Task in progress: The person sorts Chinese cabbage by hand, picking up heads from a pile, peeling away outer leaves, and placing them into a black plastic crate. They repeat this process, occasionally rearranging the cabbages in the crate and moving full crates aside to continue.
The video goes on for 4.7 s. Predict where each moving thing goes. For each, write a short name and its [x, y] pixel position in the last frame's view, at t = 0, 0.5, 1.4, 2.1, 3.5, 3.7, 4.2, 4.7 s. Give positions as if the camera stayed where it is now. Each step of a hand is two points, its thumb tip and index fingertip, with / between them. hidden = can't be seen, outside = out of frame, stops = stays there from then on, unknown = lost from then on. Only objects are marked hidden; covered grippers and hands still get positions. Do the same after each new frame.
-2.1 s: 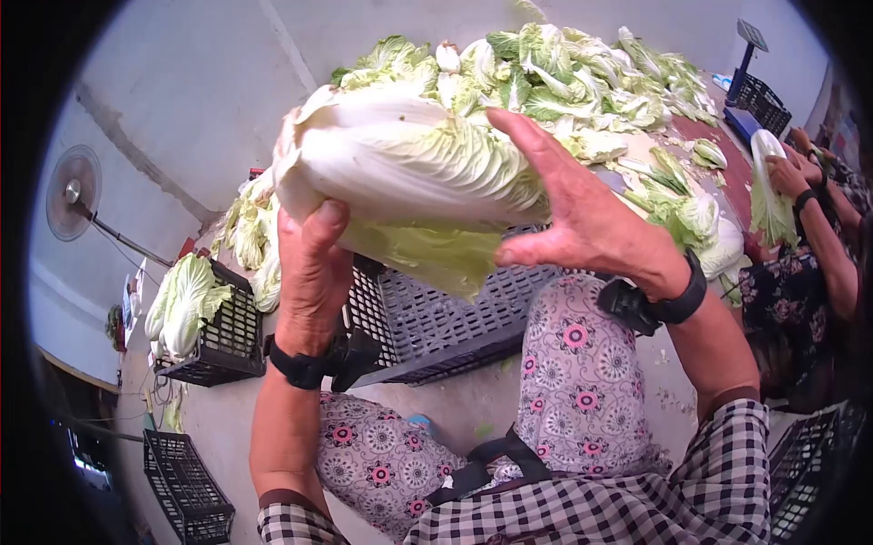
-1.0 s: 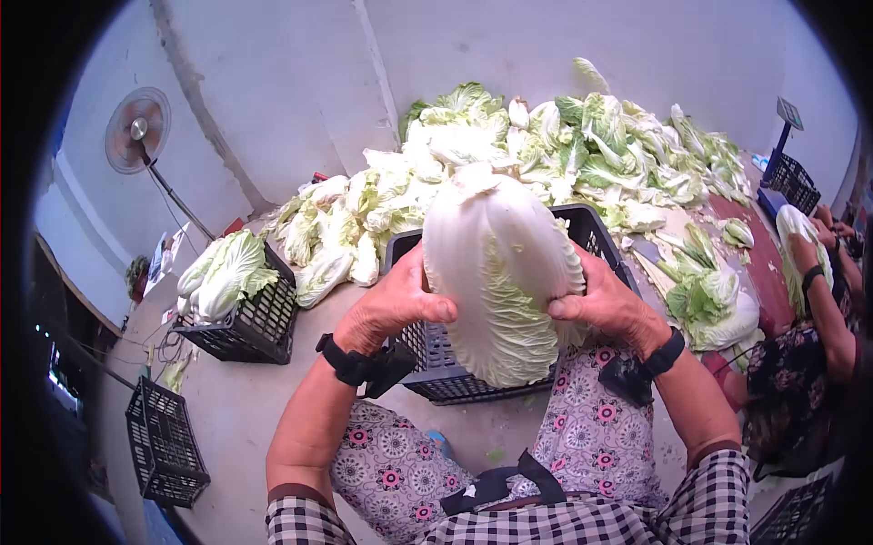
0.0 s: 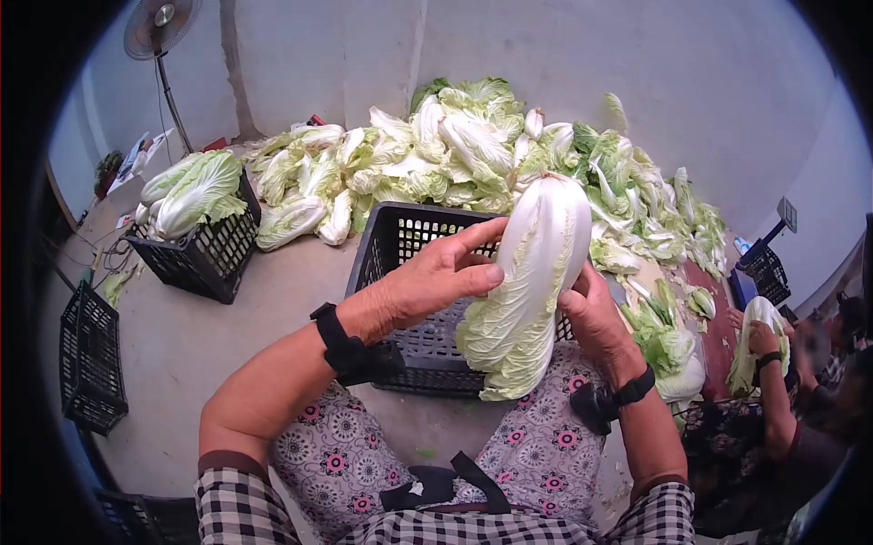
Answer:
pale napa cabbage: [532, 283] [515, 297] [524, 283] [530, 271] [617, 249] [641, 258] [666, 299] [644, 376]
empty black plastic crate: [443, 307] [443, 307] [443, 307] [443, 307] [443, 307] [443, 307] [443, 307] [547, 308]
left hand: [512, 271]/[509, 221] [501, 272]/[513, 241] [515, 284]/[514, 243] [501, 251]/[488, 228] [507, 273]/[488, 229] [460, 247]/[451, 218] [310, 272]/[308, 253] [373, 321]/[367, 315]
right hand: [561, 295]/[550, 248] [552, 275]/[526, 265] [569, 293]/[555, 251] [560, 325]/[553, 248] [616, 286]/[621, 248] [638, 287]/[642, 259] [673, 311]/[670, 301] [658, 384]/[649, 377]

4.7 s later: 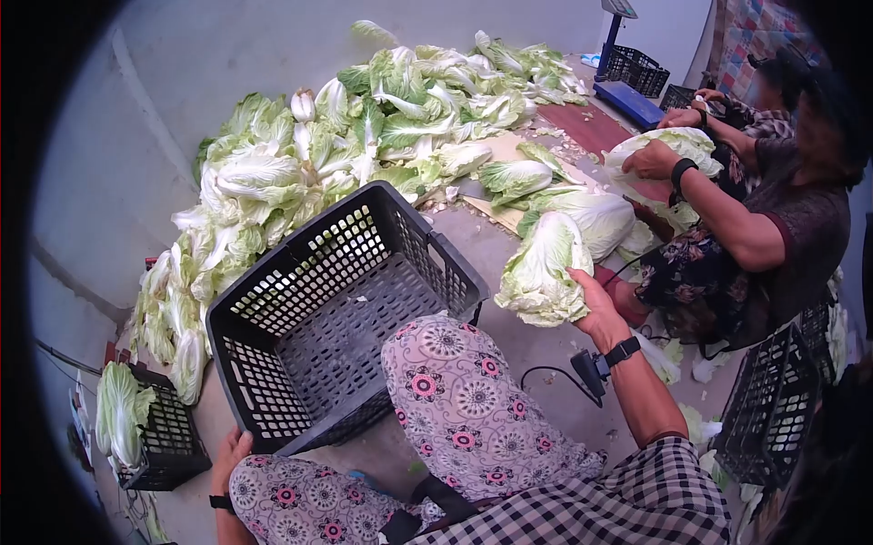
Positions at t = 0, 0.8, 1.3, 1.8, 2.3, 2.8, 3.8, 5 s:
pale napa cabbage: [546, 268] [543, 297] [543, 270] hidden hidden hidden hidden hidden
empty black plastic crate: [341, 323] [299, 346] [261, 392] [244, 424] [240, 456] [249, 538] outside outside
left hand: [248, 435]/[253, 422] [226, 445]/[223, 430] [229, 510]/[229, 505] [237, 512]/[234, 506] outside/[242, 536] outside outside outside
right hand: [566, 268]/[554, 264] [551, 309]/[545, 304] [562, 268]/[552, 264] [531, 288]/[537, 269] [510, 292]/[515, 272] [508, 287]/[510, 268] [514, 302]/[515, 286] [472, 306]/[474, 293]

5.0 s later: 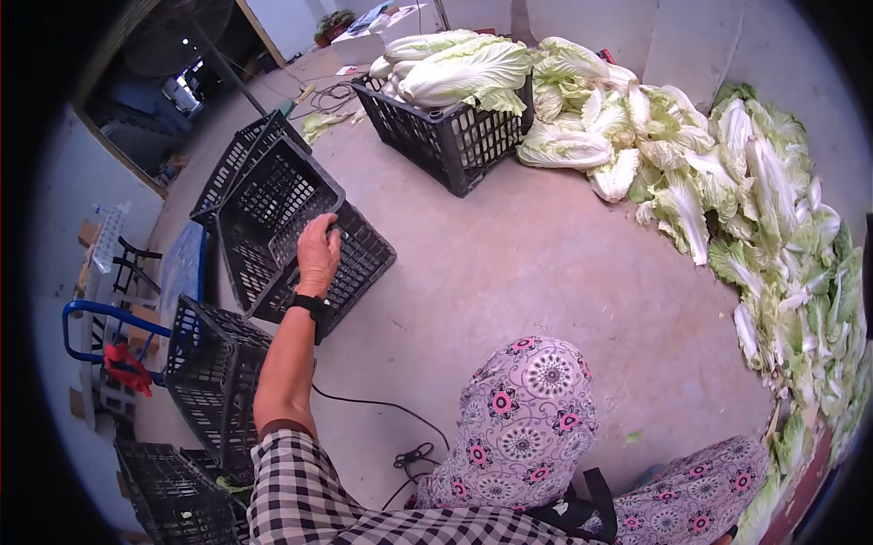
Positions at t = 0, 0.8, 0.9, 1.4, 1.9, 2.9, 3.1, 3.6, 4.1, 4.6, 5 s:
black crate full of cabbages: [447, 119] [459, 115] [460, 114] [464, 121] [493, 181] [506, 242] [506, 242] [498, 243] [518, 238] [617, 266] [690, 287]
large broad napa cabbage: [467, 74] [467, 74] [467, 77] [479, 89] [536, 155] [568, 241] [568, 241] [570, 243] [583, 252] [706, 290] [766, 314]
long green-tipped napa cabbage: [430, 46] [430, 46] [431, 46] [442, 53] [475, 96] [502, 144] [502, 144] [500, 146] [509, 149] [629, 182] [701, 210]
left hand: [336, 233]/[334, 217] [450, 122]/[446, 113] [447, 121]/[444, 113] [450, 141]/[451, 131] [524, 252]/[511, 238] [409, 280]/[405, 269] [437, 280]/[421, 244] [434, 295]/[437, 271] [438, 305]/[444, 283] [578, 346]/[586, 328] [655, 363]/[667, 349]
right hand: [719, 466]/[725, 460] [761, 468]/[765, 466] [767, 473]/[770, 471] [781, 490]/[784, 486] [720, 476]/[720, 471] [765, 357]/[768, 333] [726, 368]/[725, 343] [582, 357]/[570, 341] [584, 359]/[586, 354] [706, 377]/[702, 373] [788, 415]/[799, 383]

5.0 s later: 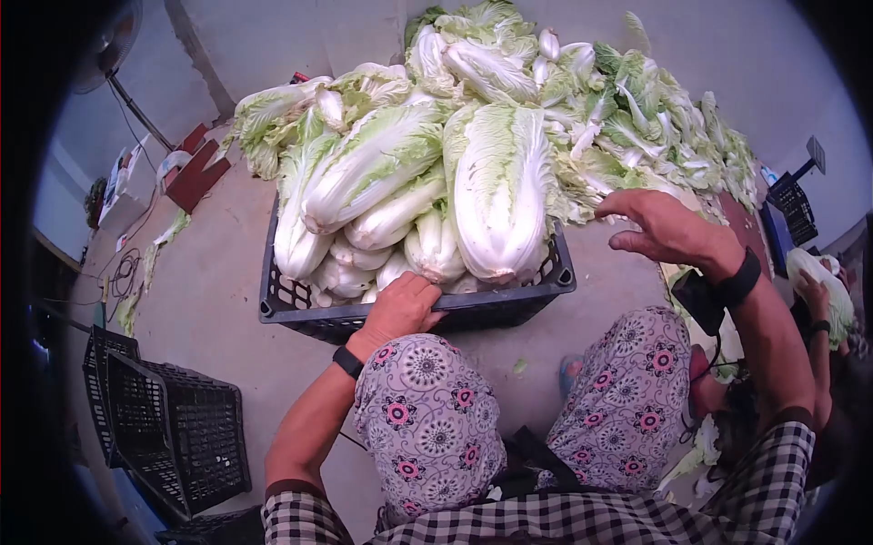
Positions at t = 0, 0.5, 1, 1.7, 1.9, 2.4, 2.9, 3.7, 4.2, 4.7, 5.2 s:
black crate full of cabbages: [416, 232] [431, 236] [427, 242] [428, 243] [436, 243] [436, 243] [436, 243] [418, 236] [504, 253] [554, 298] [554, 298]
large broad napa cabbage: [498, 191] [515, 197] [501, 194] [500, 195] [513, 194] [513, 194] [513, 194] [504, 191] [593, 208] [607, 214] [607, 214]
long green-tipped napa cabbage: [375, 163] [381, 164] [372, 164] [385, 169] [403, 171] [403, 171] [403, 171] [381, 164] [479, 180] [494, 185] [494, 185]
left hand: [438, 316]/[434, 298] [305, 301]/[304, 291] [254, 295]/[271, 298] [251, 295]/[269, 299] [242, 287]/[238, 274] [697, 412]/[679, 340] [692, 389]/[684, 377] [279, 299]/[285, 299] [363, 335]/[363, 322] [149, 170]/[180, 140] [150, 48]/outside
right hand: [616, 247]/[604, 210] [667, 251]/[659, 234] [699, 151]/[637, 138] [630, 179]/[587, 188] [621, 175]/[595, 170] [853, 276]/[821, 182] [601, 304]/[608, 295] [562, 298]/[556, 287] [640, 310]/[633, 304] [676, 294]/[652, 270] [625, 413]/[597, 347]

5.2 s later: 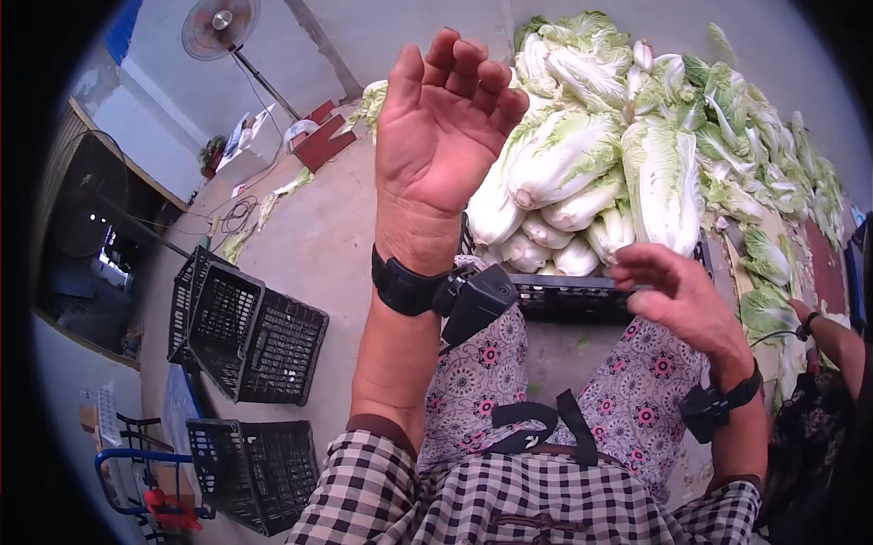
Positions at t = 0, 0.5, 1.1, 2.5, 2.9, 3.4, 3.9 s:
large broad napa cabbage: [663, 188] [663, 188] [663, 188] [682, 158] [711, 212] [706, 189] [791, 262]
left hand: [398, 49]/[436, 36] [639, 204]/[639, 191] [621, 220]/[615, 214] [668, 234]/[671, 205] [653, 268]/[658, 216] [657, 201]/[666, 205] [659, 174]/[657, 179]
right hand: [631, 303]/[620, 258] [569, 332]/[554, 323] [588, 325]/[575, 304] [705, 282]/[735, 217] [718, 283]/[717, 248] [761, 281]/[731, 234] [795, 302]/[784, 288]

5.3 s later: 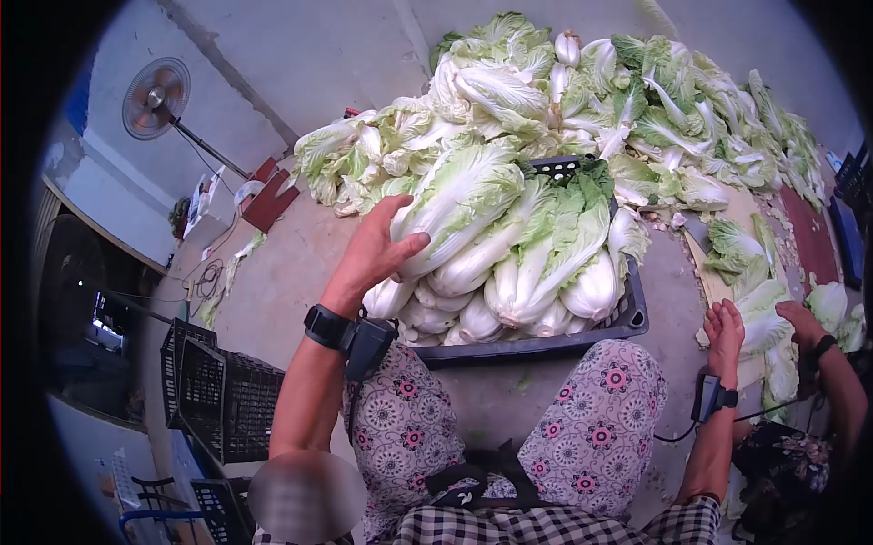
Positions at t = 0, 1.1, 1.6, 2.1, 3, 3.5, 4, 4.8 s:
long green-tipped napa cabbage: [457, 204] [394, 190] [511, 261] [453, 248] [407, 205] [362, 240] [338, 232] [362, 244]
left hand: [431, 239]/[407, 197] [320, 260]/[390, 243] [463, 320]/[503, 290] [443, 326]/[467, 281] [439, 333]/[423, 274] [342, 283]/[383, 250] [349, 293]/[387, 249] [374, 294]/[402, 258]
right hand: [724, 309]/[723, 301] [533, 360]/[528, 310] [550, 316]/[551, 282] [505, 354]/[554, 261] [500, 341]/[518, 311] [515, 415]/[497, 408] [506, 307]/[509, 285] [478, 316]/[492, 305]

